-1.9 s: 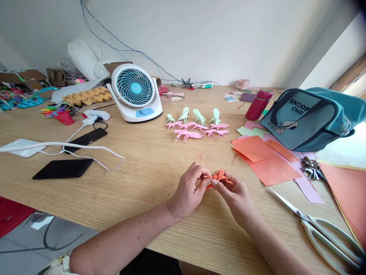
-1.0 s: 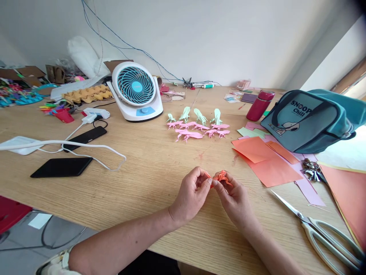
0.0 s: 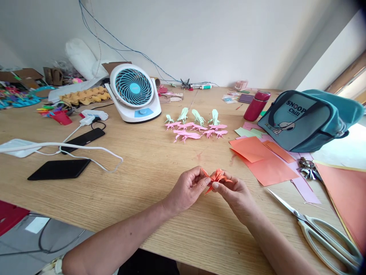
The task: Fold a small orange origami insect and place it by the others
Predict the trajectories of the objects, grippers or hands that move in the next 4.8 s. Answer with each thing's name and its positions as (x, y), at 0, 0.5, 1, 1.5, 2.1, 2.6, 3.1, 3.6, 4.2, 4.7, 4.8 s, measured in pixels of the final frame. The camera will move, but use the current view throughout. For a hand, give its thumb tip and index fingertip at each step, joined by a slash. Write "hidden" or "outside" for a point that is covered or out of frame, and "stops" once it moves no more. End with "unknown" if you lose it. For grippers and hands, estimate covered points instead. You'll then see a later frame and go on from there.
small orange origami insect: (217, 179) (214, 182) (209, 179) (207, 178) (207, 181) (207, 180) (206, 178) (207, 179) (207, 182) (207, 188) (206, 189)
left hand: (214, 178)/(210, 185) (217, 188)/(210, 183) (216, 183)/(209, 183) (209, 180)/(204, 182) (214, 185)/(206, 186) (214, 186)/(207, 185) (210, 181)/(202, 184) (211, 183)/(206, 186) (214, 185)/(208, 187) (211, 190)/(206, 193) (210, 190)/(205, 194)
right hand: (213, 182)/(212, 183) (208, 186)/(214, 182) (210, 187)/(213, 176) (218, 178)/(213, 178) (214, 182)/(213, 186) (214, 186)/(214, 182) (215, 179)/(214, 180) (212, 179)/(212, 180) (212, 184)/(213, 188) (207, 188)/(205, 188) (207, 189)/(205, 191)

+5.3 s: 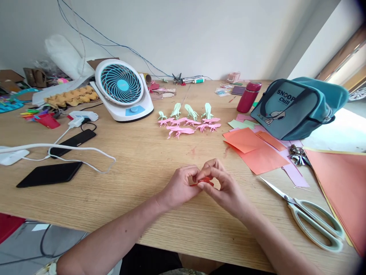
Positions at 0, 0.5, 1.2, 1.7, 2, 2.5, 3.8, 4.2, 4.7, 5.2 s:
small orange origami insect: (203, 181) (201, 174) (201, 176) (202, 173) (196, 168) (198, 169) (197, 172) (199, 172) (200, 173) (196, 171)
left hand: (209, 183)/(200, 187) (206, 176)/(198, 179) (208, 180)/(198, 182) (209, 176)/(199, 179) (202, 169)/(196, 172) (204, 172)/(200, 174) (204, 174)/(200, 179) stops
right hand: (202, 180)/(199, 178) (203, 178)/(204, 178) (207, 175)/(209, 180) (207, 172)/(206, 175) (207, 178)/(204, 173) (210, 182)/(202, 181) (209, 179)/(203, 180) (203, 174)/(204, 178) stops

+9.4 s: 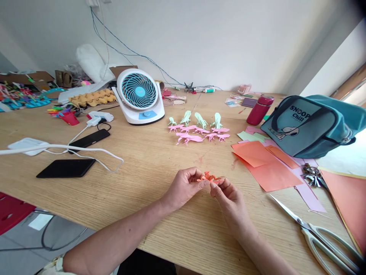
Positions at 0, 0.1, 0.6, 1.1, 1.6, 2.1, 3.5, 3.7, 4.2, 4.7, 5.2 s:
right hand: (212, 182)/(213, 188) (212, 182)/(212, 187) (213, 182)/(213, 185) (214, 183)/(214, 186) (214, 184)/(214, 187) (216, 180)/(213, 181) (209, 184)/(217, 183) (214, 181)/(216, 176) (215, 183)/(215, 183) (210, 187)/(212, 185) (211, 186)/(212, 186)

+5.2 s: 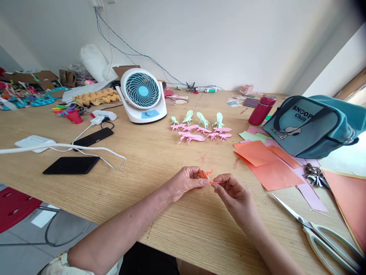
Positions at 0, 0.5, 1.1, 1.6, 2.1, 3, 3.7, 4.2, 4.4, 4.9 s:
small orange origami insect: (206, 176) (205, 176) (209, 176) (208, 180) (212, 181) (210, 191) (215, 189) stops
left hand: (214, 183)/(208, 184) (212, 183)/(208, 179) (211, 177)/(208, 165) (213, 185)/(215, 180) (210, 182)/(213, 182) (211, 186)/(209, 189) (219, 187)/(215, 188) stops
right hand: (214, 184)/(214, 184) (213, 186)/(215, 186) (217, 180)/(217, 182) (218, 180)/(218, 184) (217, 181)/(217, 185) (216, 187)/(212, 187) (221, 187)/(220, 191) (224, 192)/(216, 191) stops

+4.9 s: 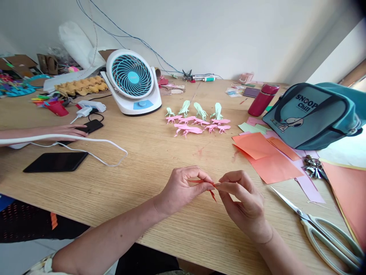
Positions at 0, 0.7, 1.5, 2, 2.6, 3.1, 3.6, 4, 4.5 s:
right hand: (223, 188)/(215, 189) (222, 188)/(216, 189) (215, 184)/(216, 191) (215, 186)/(216, 193) (212, 187)/(214, 193) (213, 188)/(214, 195) (213, 188)/(214, 195) (214, 190)/(215, 195) (211, 191)/(215, 198)

